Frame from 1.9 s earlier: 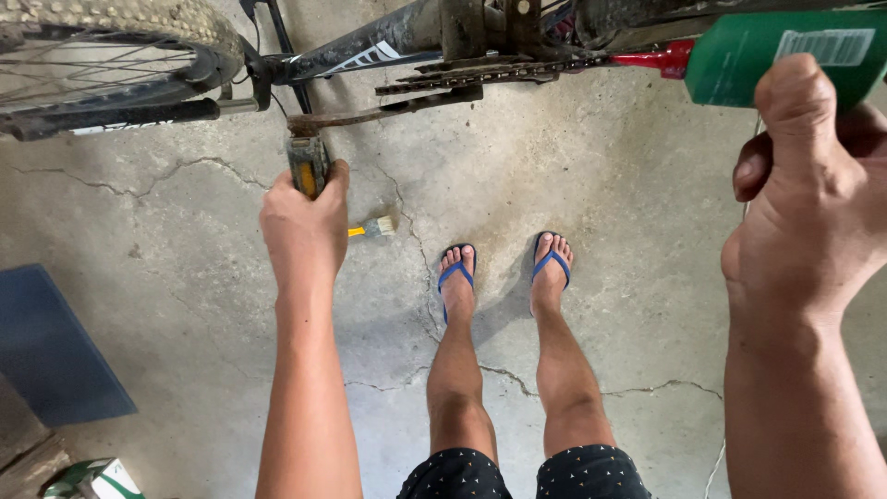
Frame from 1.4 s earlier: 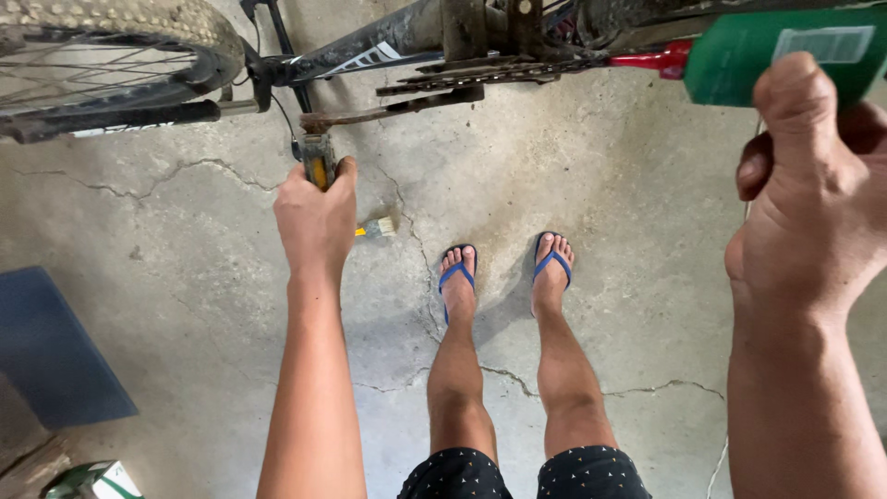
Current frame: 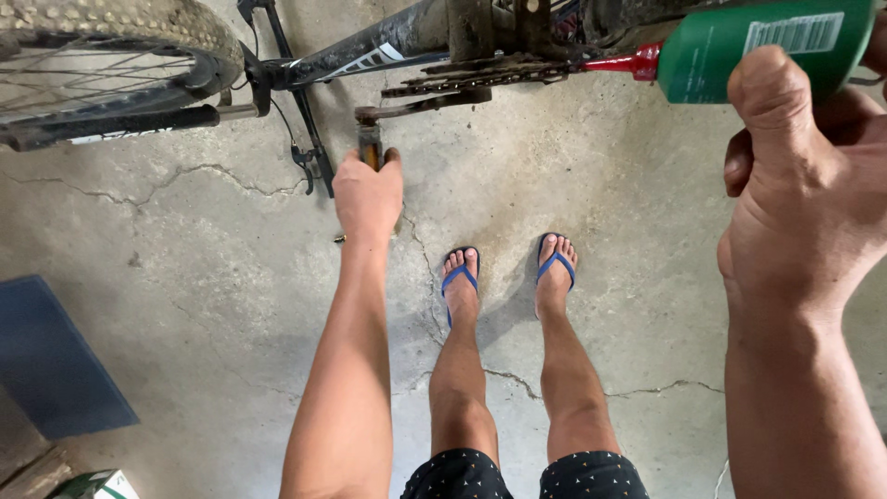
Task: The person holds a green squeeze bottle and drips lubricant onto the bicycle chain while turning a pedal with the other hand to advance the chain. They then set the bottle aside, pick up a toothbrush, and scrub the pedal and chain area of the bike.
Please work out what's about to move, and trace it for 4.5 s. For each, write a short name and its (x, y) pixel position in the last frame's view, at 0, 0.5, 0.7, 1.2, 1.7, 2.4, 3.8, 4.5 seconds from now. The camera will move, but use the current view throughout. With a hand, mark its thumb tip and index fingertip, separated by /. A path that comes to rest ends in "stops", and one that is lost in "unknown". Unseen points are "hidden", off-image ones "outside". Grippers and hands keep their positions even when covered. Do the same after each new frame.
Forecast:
green squeeze bottle with red nozzle: (754, 53) (743, 54) (747, 57) (734, 54) (751, 54) (765, 51) (756, 51) (786, 52)
black bicycle pedal with orange reflector: (370, 147) (385, 146) (393, 145) (400, 143) (409, 140) (422, 135) (460, 128) (478, 130)
left hand: (393, 149)/(378, 161) (407, 151)/(393, 160) (414, 151)/(397, 162) (423, 152)/(401, 159) (430, 149)/(409, 154) (444, 147)/(418, 151) (481, 142)/(455, 146) (502, 146)/(471, 145)
right hand: (749, 84)/(761, 73) (735, 85)/(733, 99) (738, 85)/(730, 107) (727, 77)/(743, 82) (741, 83)/(731, 112) (757, 83)/(743, 109) (742, 83)/(750, 92) (765, 83)/(758, 125)

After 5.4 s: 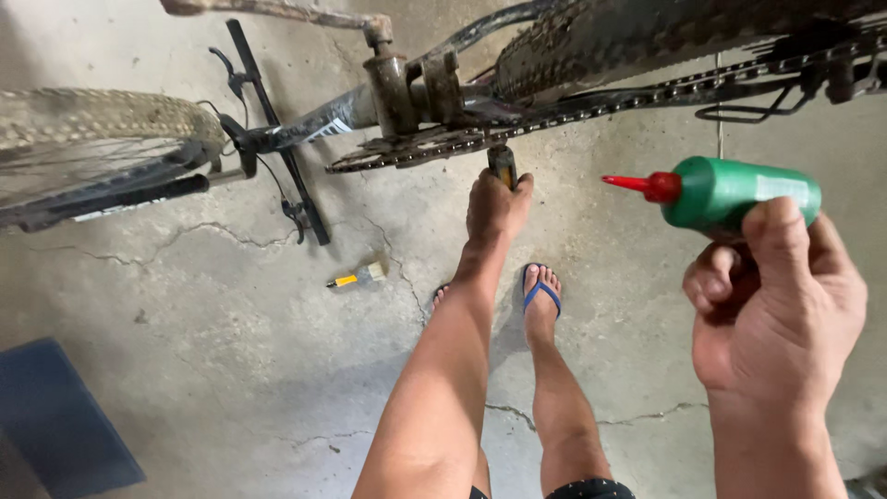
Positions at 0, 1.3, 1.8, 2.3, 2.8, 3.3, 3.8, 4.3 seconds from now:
green squeeze bottle with red nozzle: (732, 194) (594, 129) (620, 126) (645, 121) (667, 116) (681, 115) stops
black bicycle pedal with orange reflector: (502, 165) (508, 158) (508, 157) (505, 157) (503, 158) (499, 160) (511, 160) (535, 160)
left hand: (529, 174)/(500, 179) (531, 166)/(500, 169) (533, 167)/(500, 169) (530, 167)/(497, 170) (528, 169)/(496, 171) (527, 170)/(496, 177) (542, 168)/(511, 176) (569, 169)/(533, 180)
right hand: (790, 202)/(751, 234) (585, 134)/(645, 118) (611, 134)/(678, 124) (637, 140)/(695, 120) (661, 131)/(714, 113) (675, 132)/(730, 110) (679, 134)/(739, 104) (679, 129)/(731, 111)

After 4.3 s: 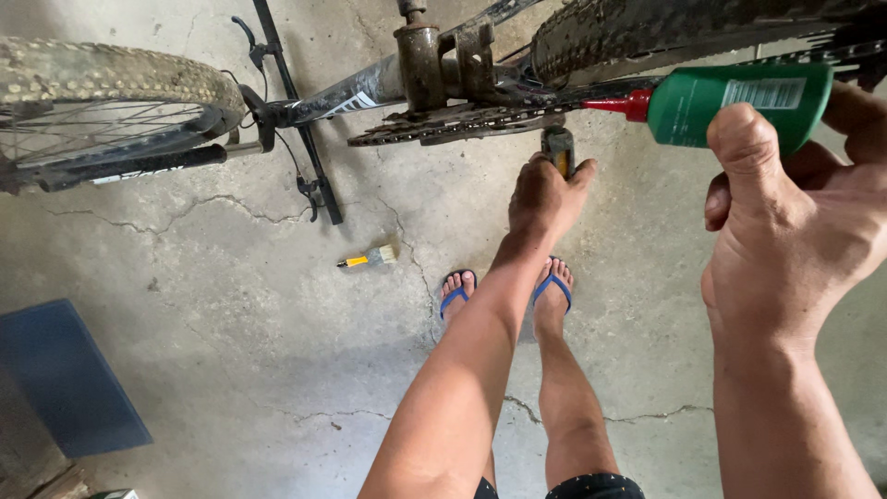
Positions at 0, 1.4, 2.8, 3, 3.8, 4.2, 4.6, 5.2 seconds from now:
green squeeze bottle with red nozzle: (732, 107) (727, 101) (724, 100) (728, 99) (719, 99) (714, 100) (706, 102) (699, 104)
black bicycle pedal with orange reflector: (559, 151) (586, 161) (595, 175) (598, 180) (576, 201) (546, 212) (514, 223) (488, 230)
left hand: (594, 162)/(555, 172) (631, 172)/(593, 204) (648, 186)/(590, 215) (653, 191)/(596, 219) (647, 207)/(582, 226) (615, 224)/(571, 253) (583, 232)/(535, 290) (553, 235)/(519, 291)
right hand: (726, 120)/(782, 104) (715, 118)/(783, 93) (712, 123)/(776, 96) (717, 123)/(764, 98) (709, 122)/(767, 92) (702, 118)/(768, 97) (695, 120)/(759, 105) (687, 118)/(755, 108)

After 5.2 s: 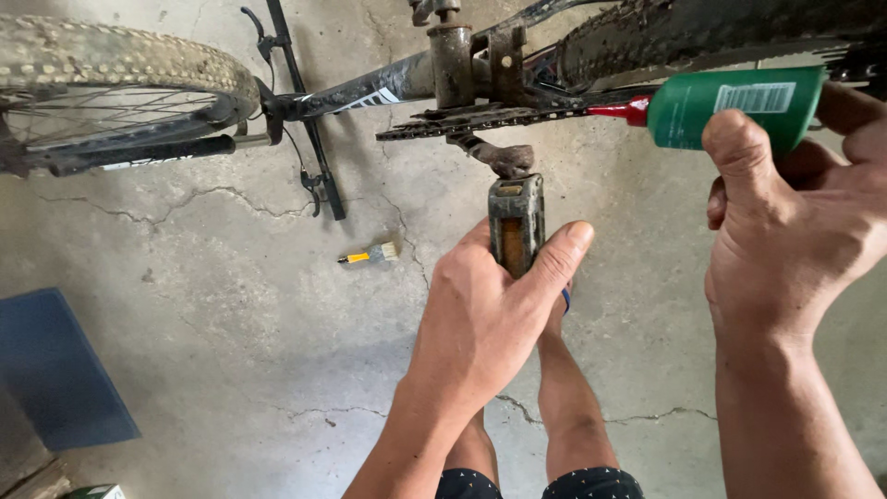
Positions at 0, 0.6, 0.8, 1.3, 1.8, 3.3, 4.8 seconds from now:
green squeeze bottle with red nozzle: (728, 109) (715, 113) (721, 110) (723, 107) (716, 104) (709, 101) (706, 106)
black bicycle pedal with orange reflector: (516, 225) (485, 234) (467, 233) (439, 232) (427, 231) (358, 223) (333, 213)
left hand: (584, 231)/(543, 287) (547, 238)/(528, 281) (524, 239)/(495, 296) (489, 231)/(465, 289) (475, 230)/(453, 283) (396, 213)/(384, 259) (370, 203)/(361, 243)
right hand: (717, 123)/(781, 116) (705, 135)/(778, 120) (707, 131)/(780, 116) (707, 124)/(780, 105) (699, 119)/(772, 97) (696, 128)/(763, 93) (694, 134)/(756, 95)

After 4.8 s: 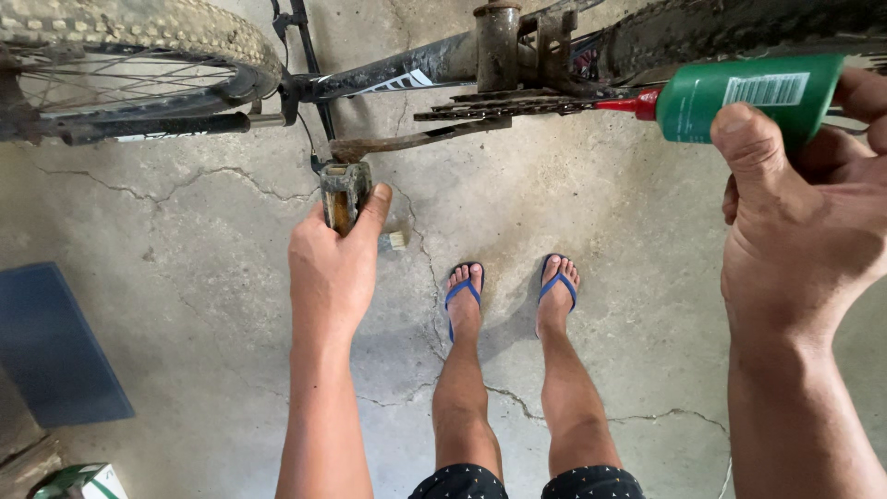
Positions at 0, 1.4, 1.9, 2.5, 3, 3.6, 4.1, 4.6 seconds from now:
green squeeze bottle with red nozzle: (740, 100) (748, 98) (754, 97) (767, 97) (774, 97) (764, 102) (769, 101) (779, 101)
black bicycle pedal with orange reflector: (345, 197) (335, 180) (339, 176) (350, 172) (360, 169) (375, 169) (384, 163) (405, 157)
left hand: (384, 188)/(372, 230) (368, 176)/(358, 213) (370, 174)/(360, 209) (378, 167)/(366, 188) (386, 168)/(373, 184) (400, 171)/(383, 183) (410, 164)/(387, 177) (429, 162)/(404, 173)
right hand: (728, 128)/(792, 91) (736, 125)/(793, 88) (739, 125)/(797, 88) (744, 122)/(799, 93) (753, 112)/(780, 104) (745, 126)/(787, 103) (749, 126)/(795, 102) (754, 135)/(765, 138)

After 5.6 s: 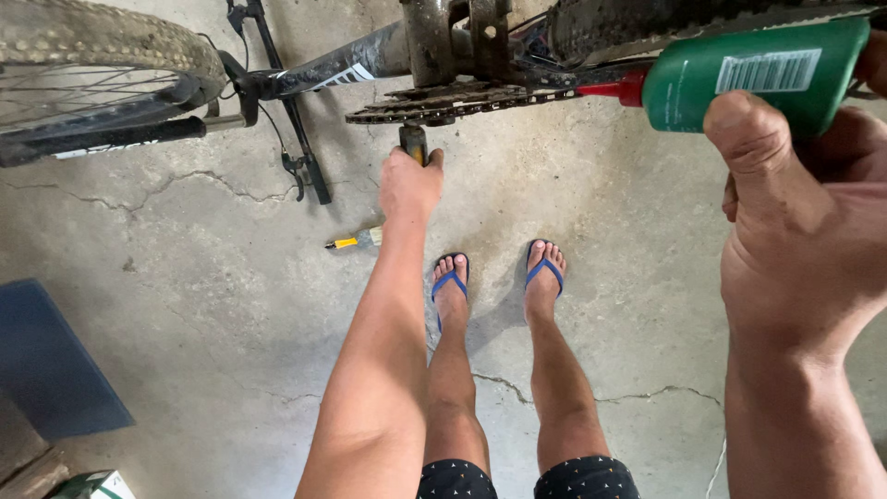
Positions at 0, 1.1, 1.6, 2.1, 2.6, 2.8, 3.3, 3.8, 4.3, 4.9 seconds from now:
green squeeze bottle with red nozzle: (744, 80) (749, 81) (773, 83) (784, 83) (787, 86) (803, 90) (840, 188) outside (762, 125) (703, 98)
black bicycle pedal with orange reflector: (413, 146) (458, 141) (478, 139) (497, 138) (517, 139) (524, 140) (530, 140) (531, 139) (539, 143) (560, 143)
left hand: (439, 152)/(408, 160) (488, 150)/(454, 157) (509, 150)/(473, 155) (530, 147)/(493, 159) (552, 149)/(512, 156) (561, 150)/(523, 160) (570, 147)/(529, 161) (574, 149)/(528, 164) (581, 153)/(540, 163) (601, 152)/(555, 163)
right hand: (717, 105)/(721, 132) (720, 111)/(726, 142) (743, 104)/(745, 140) (758, 111)/(755, 150) (761, 113)/(760, 147) (789, 114)/(788, 149) outside/(852, 215) outside (780, 137)/(818, 122) (703, 100)/(760, 86)

